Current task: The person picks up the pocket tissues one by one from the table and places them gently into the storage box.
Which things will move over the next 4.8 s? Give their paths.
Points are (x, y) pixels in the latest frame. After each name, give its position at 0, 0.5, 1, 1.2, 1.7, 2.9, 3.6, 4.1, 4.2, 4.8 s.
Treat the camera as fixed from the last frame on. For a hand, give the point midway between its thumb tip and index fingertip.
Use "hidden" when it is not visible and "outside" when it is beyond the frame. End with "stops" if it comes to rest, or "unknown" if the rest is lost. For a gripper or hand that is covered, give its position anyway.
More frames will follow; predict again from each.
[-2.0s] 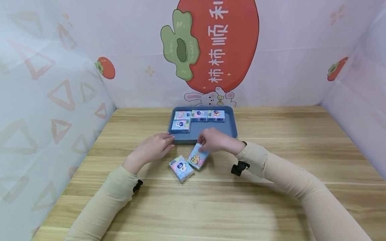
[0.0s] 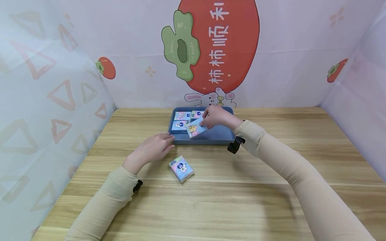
right hand: (199, 123) (200, 120) (200, 119) (201, 118) (202, 116) (203, 116) (203, 121) stops

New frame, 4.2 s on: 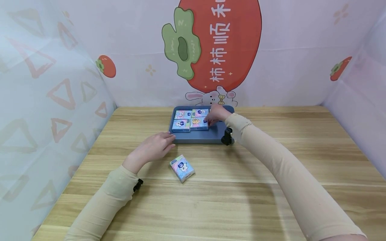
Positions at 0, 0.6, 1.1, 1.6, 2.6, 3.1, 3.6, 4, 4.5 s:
right hand: (204, 120) (204, 119) (205, 118) (206, 116) (201, 129) (196, 139) (188, 154) (183, 162) (182, 168)

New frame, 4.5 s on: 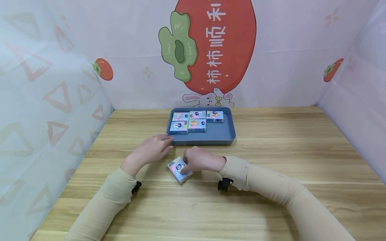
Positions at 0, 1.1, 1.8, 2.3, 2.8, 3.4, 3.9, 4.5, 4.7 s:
pocket tissue pack with white cartoon character: (180, 170) (180, 170) (179, 170) (179, 171) (182, 169) (188, 160) (195, 149) (202, 142) (204, 137)
right hand: (180, 170) (181, 170) (180, 172) (181, 171) (183, 167) (189, 156) (196, 145) (203, 136) (205, 132)

